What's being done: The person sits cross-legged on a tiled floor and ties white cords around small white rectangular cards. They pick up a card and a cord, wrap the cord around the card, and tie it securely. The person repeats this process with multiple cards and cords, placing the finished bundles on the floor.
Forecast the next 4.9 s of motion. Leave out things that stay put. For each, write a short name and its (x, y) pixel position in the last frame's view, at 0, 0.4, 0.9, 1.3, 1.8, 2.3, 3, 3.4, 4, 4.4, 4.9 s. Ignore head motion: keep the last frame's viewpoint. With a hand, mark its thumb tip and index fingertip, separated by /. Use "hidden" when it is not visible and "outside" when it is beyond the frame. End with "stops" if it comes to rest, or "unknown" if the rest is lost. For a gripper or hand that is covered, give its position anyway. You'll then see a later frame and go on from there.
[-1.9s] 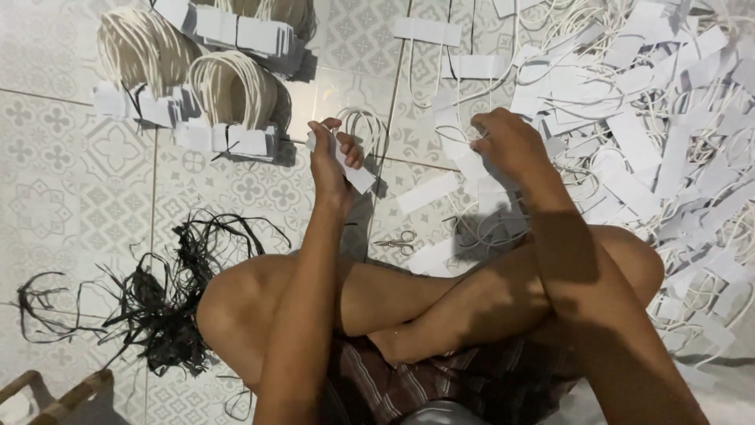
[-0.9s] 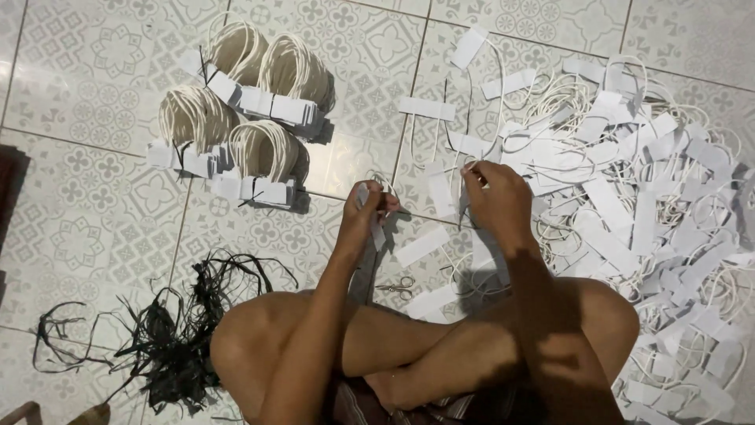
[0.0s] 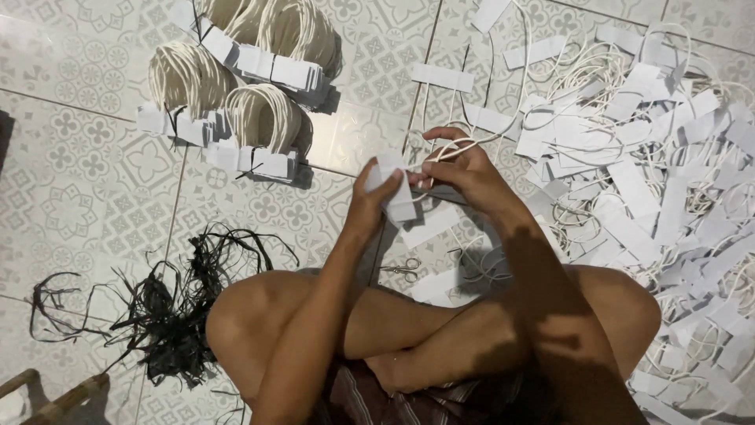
stack of white cards with cord loops: (393, 191) (378, 196) (386, 196) (367, 183) (384, 181) (366, 176) (378, 175) (371, 171) (374, 179) (363, 174) (352, 167)
white card with cord loop: (422, 163) (407, 176) (422, 170) (399, 171) (403, 166) (395, 160) (398, 159) (390, 160) (394, 156) (381, 157) (377, 156)
left hand: (402, 171)/(399, 155) (364, 155)/(375, 164) (384, 163)/(389, 180) (344, 148)/(359, 163) (397, 165)/(401, 170) (374, 154)/(386, 171) (400, 165)/(404, 160) (391, 161)/(393, 160) (389, 162)/(389, 161) (375, 158)/(376, 155) (370, 152)/(371, 149)
right hand: (422, 171)/(425, 137) (425, 168)/(425, 139) (421, 170)/(429, 133) (413, 158)/(412, 156) (424, 153)/(429, 154) (439, 140)/(436, 144) (436, 139)/(436, 128) (439, 140)/(437, 134) (424, 146)/(431, 127) (420, 148)/(418, 139) (417, 150)/(409, 150)

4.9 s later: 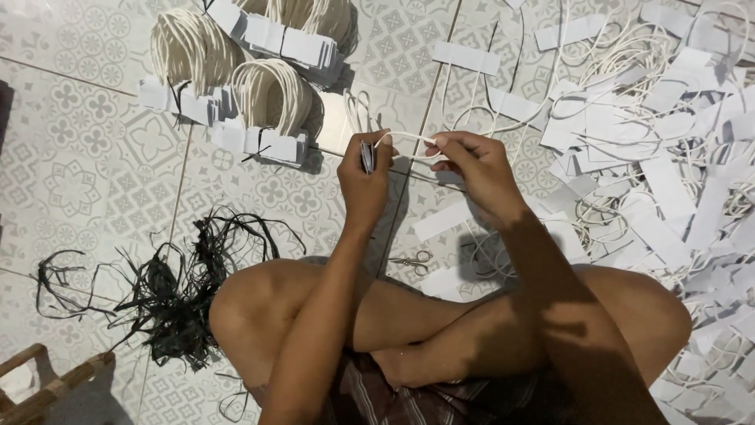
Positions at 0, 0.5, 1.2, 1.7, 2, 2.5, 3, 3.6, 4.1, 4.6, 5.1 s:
stack of white cards with cord loops: (367, 153) (380, 166) (391, 187) (373, 157) (383, 167) (382, 172) (375, 170) (388, 165) (376, 158) (384, 169) (391, 177)
white card with cord loop: (403, 148) (424, 149) (413, 123) (404, 109) (407, 100) (399, 123) (401, 125) (409, 132) (412, 135) (414, 142) (426, 151)
left hand: (387, 138)/(388, 134) (377, 134)/(394, 133) (416, 151)/(415, 164) (403, 142)/(399, 144) (414, 146)/(403, 146) (404, 144)/(390, 157) (393, 136)/(379, 154) (419, 155)/(407, 161) (418, 160)/(407, 153) (403, 147)/(399, 144) (415, 156)/(409, 153)
right hand: (439, 138)/(430, 137) (482, 116)/(476, 109) (423, 159)/(439, 170) (425, 158)/(443, 170) (425, 148)/(425, 151) (412, 162)/(415, 153) (413, 167)/(416, 158) (432, 145)/(434, 142) (437, 145)/(433, 141) (418, 157)/(421, 138) (423, 146)/(422, 143)

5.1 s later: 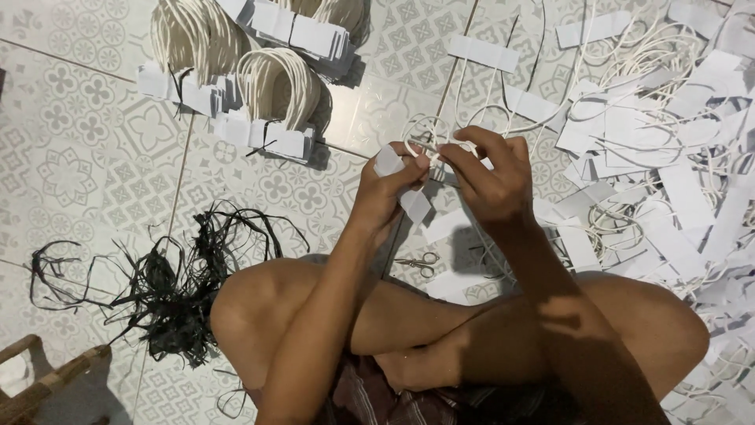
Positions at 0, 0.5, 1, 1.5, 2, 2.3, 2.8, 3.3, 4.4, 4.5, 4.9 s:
stack of white cards with cord loops: (402, 181) (394, 170) (396, 172) (381, 155) (391, 174) (390, 174) (392, 172) (389, 167) (410, 201) stops
white card with cord loop: (441, 156) (434, 160) (439, 165) (447, 150) (422, 151) (419, 153) (411, 154) (413, 157) hidden hidden hidden
left hand: (429, 160)/(422, 156) (426, 153)/(414, 154) (427, 153)/(412, 153) (406, 142)/(403, 141) (409, 152)/(408, 146) (409, 154)/(406, 145) (401, 140)/(402, 134) (394, 146)/(397, 131) (402, 170)/(400, 194) (403, 167)/(402, 194) (376, 160)/(385, 190)
right hand: (440, 151)/(439, 148) (431, 167)/(431, 169) (447, 151)/(443, 156) (485, 128)/(482, 128) (499, 117)/(493, 119) (494, 122)/(490, 121) (470, 133)/(475, 122) (484, 129)/(481, 118) (448, 176)/(454, 132) (455, 175)/(451, 140) (482, 151)/(469, 123)

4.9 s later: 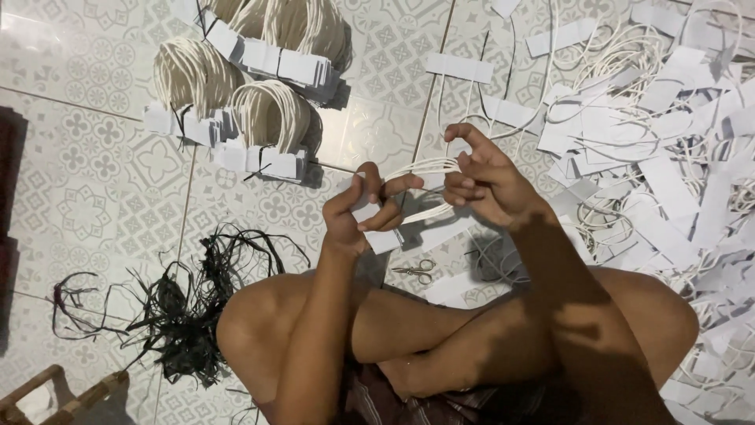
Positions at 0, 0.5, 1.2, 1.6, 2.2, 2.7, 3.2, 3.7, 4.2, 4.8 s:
stack of white cards with cord loops: (399, 208) (442, 175) (421, 200) (415, 169) (376, 179) (365, 175) (372, 176) (365, 178) (369, 177) (372, 178)
white card with cord loop: (459, 74) (459, 74) (459, 74) (459, 74) (459, 74) (465, 99) (457, 107) (457, 119) (593, 107) hidden
left hand: (359, 174)/(370, 201) (430, 183)/(406, 131) (413, 178)/(386, 127) (391, 166)/(401, 136) (354, 150)/(359, 142) (345, 149)/(349, 140) (360, 148)/(364, 137) (350, 150)/(354, 140) (358, 148)/(364, 140) (369, 150)/(372, 143)
right hand: (458, 158)/(444, 134) (423, 168)/(421, 155) (429, 175)/(427, 165) (491, 125)/(489, 123) (477, 151)/(475, 127) (492, 109)/(498, 103) (436, 167)/(436, 150) (465, 135)/(472, 130) (584, 180)/(588, 179) (490, 218)/(493, 213)

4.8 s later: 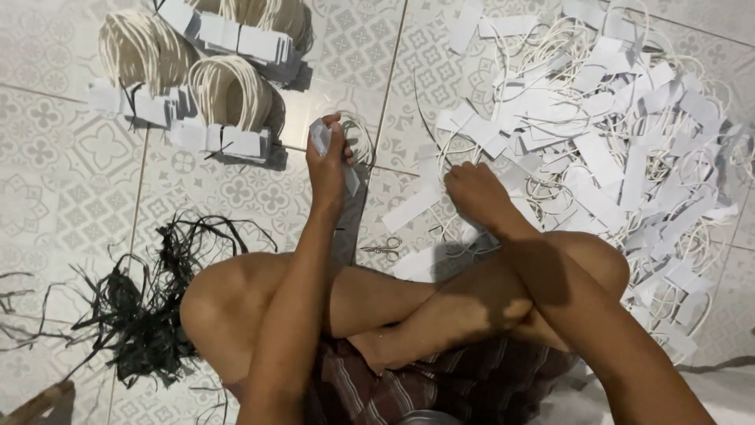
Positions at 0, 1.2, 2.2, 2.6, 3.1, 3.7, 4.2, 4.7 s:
stack of white cards with cord loops: (340, 151) (345, 155) (346, 152) (394, 162) (352, 139) (382, 161) (378, 164) (351, 152)
bunch of white cards with cord loops: (533, 113) (551, 106) (562, 147) (488, 155) (449, 141) (445, 154) (449, 152) (453, 156)
white cards with tangled cord: hidden hidden (513, 95) (413, 103) (364, 93) (399, 114) (398, 103) (375, 81)
left hand: (336, 123)/(338, 117) (340, 126)/(342, 123) (345, 125)/(346, 123) (419, 164)/(412, 145) (360, 127)/(364, 131) (400, 160)/(398, 159) (407, 169)/(401, 136) (351, 128)/(355, 111)
right hand: (451, 192)/(454, 189) (576, 113)/(592, 116) (598, 125)/(581, 110) (526, 134)/(502, 116) (489, 123)/(468, 115) (486, 115)/(473, 117) (484, 117)/(480, 119) (487, 120)/(475, 127)

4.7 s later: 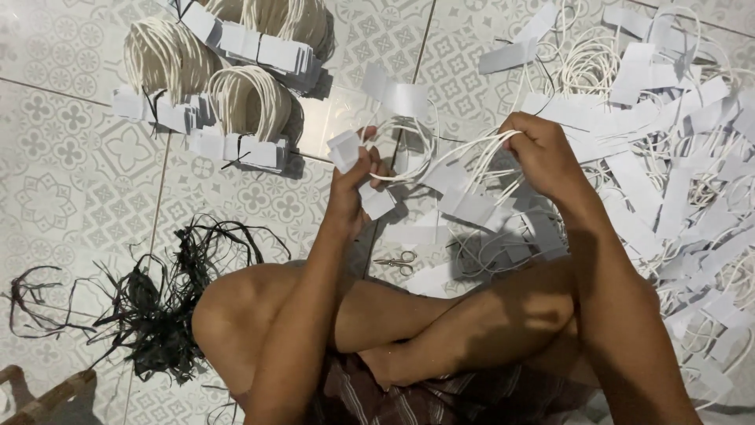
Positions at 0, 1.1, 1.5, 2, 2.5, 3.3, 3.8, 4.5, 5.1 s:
stack of white cards with cord loops: (368, 171) (376, 202) (384, 358) outside outside outside outside (398, 384) (405, 379)
bunch of white cards with cord loops: (474, 183) (526, 161) (451, 373) outside outside outside outside (401, 384) (408, 379)
white cards with tangled cord: (396, 97) (424, 176) stops
left hand: (368, 147)/(374, 128) (344, 164)/(370, 156) (367, 362)/(397, 298) outside outside outside outside (366, 344)/(373, 333) (377, 361)/(389, 342)
right hand: (515, 141)/(501, 148) (563, 149)/(566, 147) (563, 365)/(567, 366) outside outside outside outside outside outside

